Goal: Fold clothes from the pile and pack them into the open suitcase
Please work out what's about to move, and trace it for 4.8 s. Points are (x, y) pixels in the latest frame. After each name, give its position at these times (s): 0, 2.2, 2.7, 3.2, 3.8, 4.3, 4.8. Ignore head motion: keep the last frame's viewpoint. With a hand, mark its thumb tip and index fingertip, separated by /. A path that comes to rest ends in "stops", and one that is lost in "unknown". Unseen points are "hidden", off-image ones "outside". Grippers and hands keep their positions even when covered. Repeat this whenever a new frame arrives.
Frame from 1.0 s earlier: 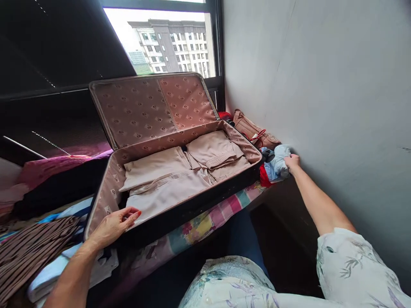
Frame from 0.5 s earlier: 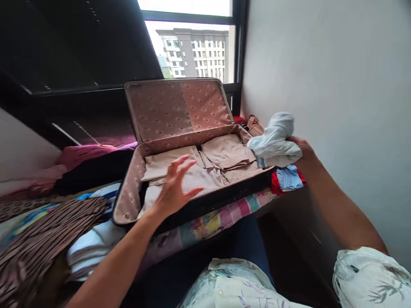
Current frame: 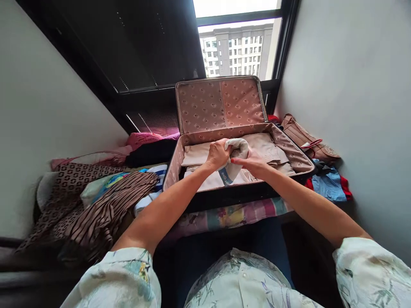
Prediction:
light grey garment with blue trim: (234, 157) (224, 174) stops
light blue garment: (328, 184) (331, 181) hidden hidden (181, 184) (194, 179) (195, 182)
left hand: (231, 146)/(232, 145) (212, 173)/(212, 174) (211, 174)/(210, 176) (202, 165)/(202, 164) (158, 191)/(161, 190) (194, 193)/(199, 186) (195, 195)/(196, 177)
right hand: (237, 152)/(232, 149) (314, 184)/(319, 178) unknown

